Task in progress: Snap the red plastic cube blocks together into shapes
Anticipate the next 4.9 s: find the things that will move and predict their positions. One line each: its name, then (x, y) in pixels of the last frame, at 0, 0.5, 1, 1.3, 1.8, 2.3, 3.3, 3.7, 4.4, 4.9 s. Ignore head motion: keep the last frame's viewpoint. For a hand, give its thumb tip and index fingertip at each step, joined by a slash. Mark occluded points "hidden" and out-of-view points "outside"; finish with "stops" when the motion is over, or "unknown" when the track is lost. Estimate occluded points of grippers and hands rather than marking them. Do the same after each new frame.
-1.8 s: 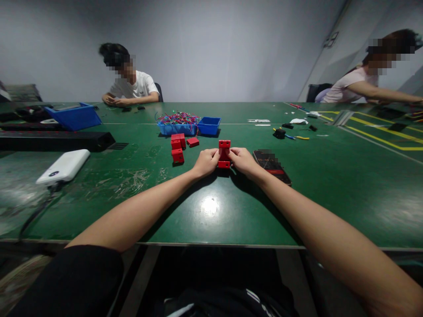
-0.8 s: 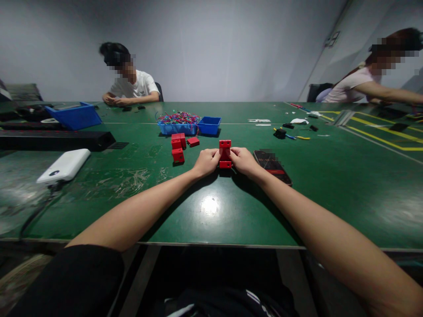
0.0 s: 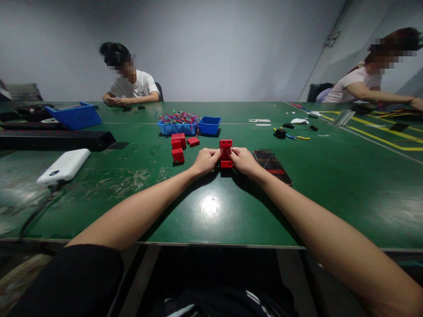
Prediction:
left hand: (226, 149)/(222, 163) (226, 149)/(221, 164) (226, 149)/(222, 163) (226, 150)/(222, 163) (222, 150)/(221, 161) (220, 150)/(221, 160) (223, 152)/(224, 152) (222, 151)/(223, 159) (221, 154)/(219, 158) (208, 152)/(209, 143)
right hand: (224, 151)/(221, 157) (224, 151)/(222, 157) (225, 152)/(222, 157) (225, 152)/(223, 157) (226, 151)/(224, 157) (226, 151)/(224, 155) (229, 159)/(223, 156) (224, 158)/(222, 161) (224, 159)/(221, 159) (221, 157)/(221, 161)

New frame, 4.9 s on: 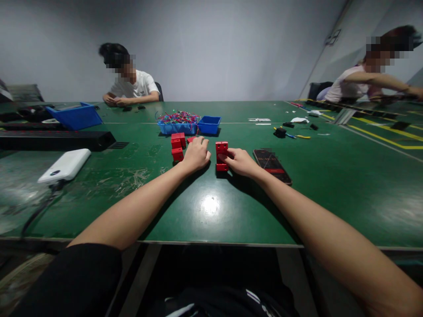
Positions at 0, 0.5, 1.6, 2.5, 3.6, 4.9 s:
small flat red block: (192, 139) (192, 140) hidden (213, 159) stops
left hand: (208, 151)/(208, 143) (213, 154)/(202, 142) (214, 155)/(215, 148) (212, 145)/(214, 139) (175, 136)/(176, 131) (177, 139)/(176, 135)

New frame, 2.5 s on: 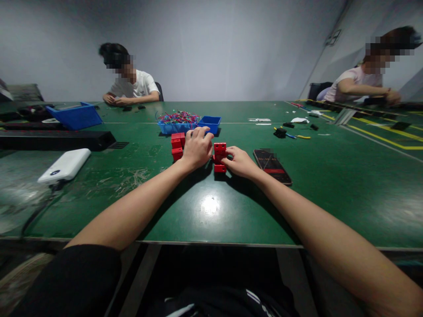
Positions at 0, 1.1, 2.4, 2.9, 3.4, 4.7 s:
square red plastic block: (175, 137) (175, 137) (175, 136) (174, 136) (165, 137) (231, 160)
left hand: (211, 145)/(214, 139) (175, 136)/(176, 131) (177, 139)/(176, 135) (176, 139)/(174, 136) (164, 131)/(156, 127) (236, 170)/(233, 154)

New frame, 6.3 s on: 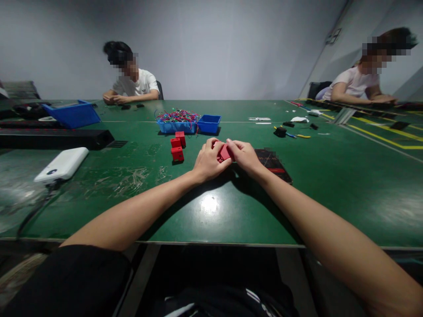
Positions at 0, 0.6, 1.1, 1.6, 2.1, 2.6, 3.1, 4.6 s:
square red plastic block: (225, 152) (234, 144) (236, 142) (235, 145) (236, 144) (237, 144) (238, 142) (233, 144)
left hand: (231, 159)/(226, 147) (230, 160)/(225, 145) (227, 166)/(230, 144) (229, 157)/(223, 140) (228, 161)/(224, 139) (234, 166)/(228, 139) (230, 158)/(221, 138) (231, 159)/(222, 139)
right hand: (227, 140)/(224, 151) (233, 134)/(234, 140) (232, 144)/(238, 137) (230, 149)/(236, 143) (232, 150)/(236, 141) (231, 148)/(237, 142) (228, 147)/(234, 143) (225, 149)/(232, 137)

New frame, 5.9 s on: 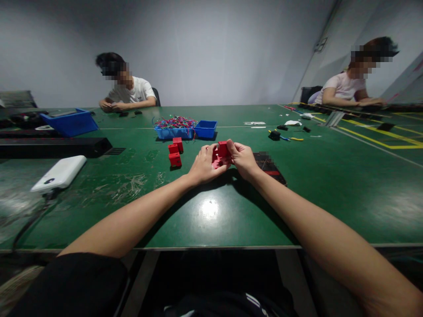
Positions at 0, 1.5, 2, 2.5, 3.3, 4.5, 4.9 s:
right hand: (226, 139)/(225, 149) (223, 148)/(228, 142) (225, 137)/(227, 143) (222, 143)/(226, 146) (222, 154)/(225, 147) (219, 148)/(220, 141) (219, 149)/(221, 143)

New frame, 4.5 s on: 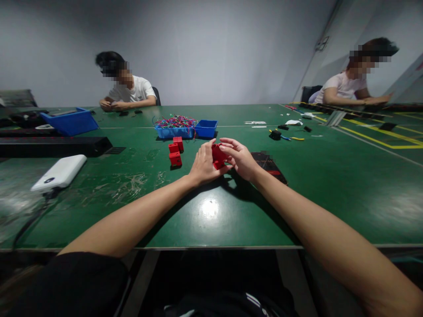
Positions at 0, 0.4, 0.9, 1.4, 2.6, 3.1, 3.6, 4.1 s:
left hand: (230, 168)/(217, 140) (230, 169)/(217, 138) (230, 171)/(219, 139) (231, 172)/(219, 139) (230, 170)/(223, 145) (230, 171)/(224, 147) (228, 170)/(224, 149) (224, 166)/(218, 148)
right hand: (220, 147)/(221, 141) (220, 148)/(222, 142) (220, 147)/(220, 144) (219, 147)/(220, 144) (218, 148)/(220, 143) (217, 150)/(216, 146) (222, 152)/(219, 151) (224, 169)/(214, 159)

